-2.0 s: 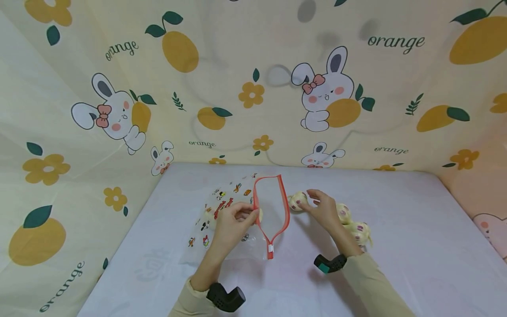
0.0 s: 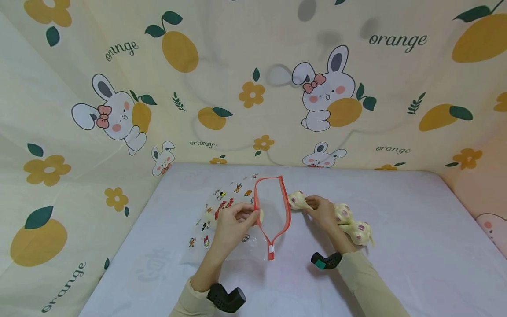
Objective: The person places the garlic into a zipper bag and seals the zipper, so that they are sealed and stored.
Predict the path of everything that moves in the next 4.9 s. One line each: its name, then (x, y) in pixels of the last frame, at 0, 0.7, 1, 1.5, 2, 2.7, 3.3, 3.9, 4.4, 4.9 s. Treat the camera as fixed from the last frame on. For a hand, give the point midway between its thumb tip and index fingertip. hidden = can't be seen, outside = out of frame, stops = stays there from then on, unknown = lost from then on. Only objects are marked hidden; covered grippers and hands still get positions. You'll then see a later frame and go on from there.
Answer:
garlic bulb with purple marks: (298, 201) (298, 200) (299, 199) (299, 197) (299, 194) (299, 192) (296, 191) (278, 199) (272, 197) (268, 199)
right hand: (309, 204) (311, 204) (312, 203) (312, 202) (312, 199) (312, 197) (309, 198) (293, 203) (285, 204) (281, 202)

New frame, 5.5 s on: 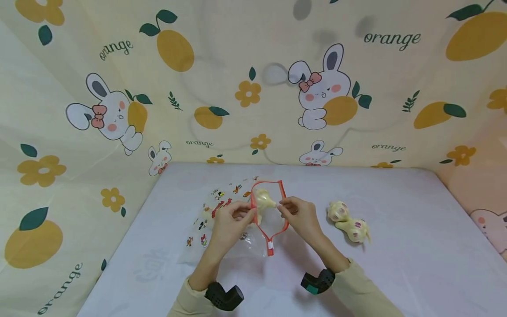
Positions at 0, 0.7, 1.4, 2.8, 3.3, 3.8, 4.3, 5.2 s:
left hand: (262, 211) (245, 198) stops
right hand: (283, 206) (301, 216) (332, 217) (359, 220) (359, 223) (359, 226) (359, 228) (360, 231)

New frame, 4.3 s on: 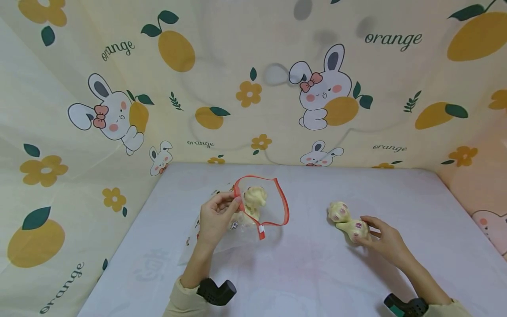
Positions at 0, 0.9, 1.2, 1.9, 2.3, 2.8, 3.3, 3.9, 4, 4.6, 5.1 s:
garlic bulb with purple marks: (358, 231) (358, 231) (358, 230) (354, 228) (349, 224) (340, 221) (333, 218) (328, 215) (327, 215) (322, 213) (317, 213)
right hand: (360, 229) (361, 232) (362, 231) (359, 228) (353, 225) (346, 221) (339, 219) (333, 216) (332, 215) (327, 214) (323, 214)

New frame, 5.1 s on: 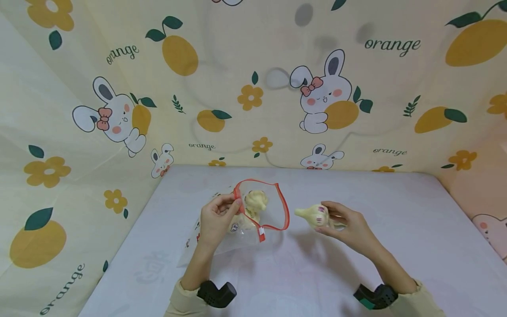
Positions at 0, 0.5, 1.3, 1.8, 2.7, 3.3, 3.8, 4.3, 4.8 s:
garlic bulb with purple marks: (318, 216) (312, 216) (303, 214) (294, 215) (280, 215) (267, 220) stops
right hand: (323, 217) (318, 217) (310, 217) (301, 217) (285, 215) (276, 218) (282, 222) (290, 221) (299, 219)

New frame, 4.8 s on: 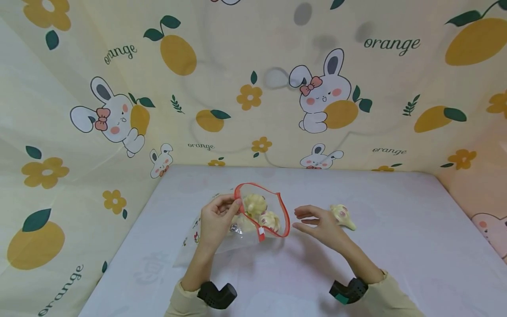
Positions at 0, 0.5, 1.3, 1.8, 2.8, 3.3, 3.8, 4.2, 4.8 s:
right hand: (298, 219) (308, 214) (321, 208) (328, 205) (342, 203) (344, 205) (345, 207) (344, 208) (342, 213)

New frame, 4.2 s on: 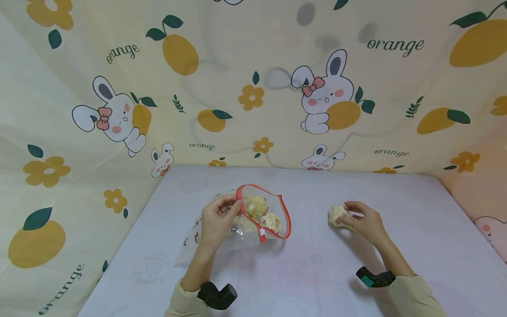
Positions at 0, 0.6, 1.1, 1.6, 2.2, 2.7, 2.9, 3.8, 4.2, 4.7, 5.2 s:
garlic bulb with purple marks: (340, 217) (340, 218) (339, 219) (339, 219) (337, 217) (334, 217) (332, 217) (325, 214) (322, 214) (319, 214) (314, 213)
right hand: (346, 210) (343, 215) (342, 218) (343, 218) (341, 216) (338, 215) (336, 215) (329, 213) (326, 213) (323, 213) (318, 212)

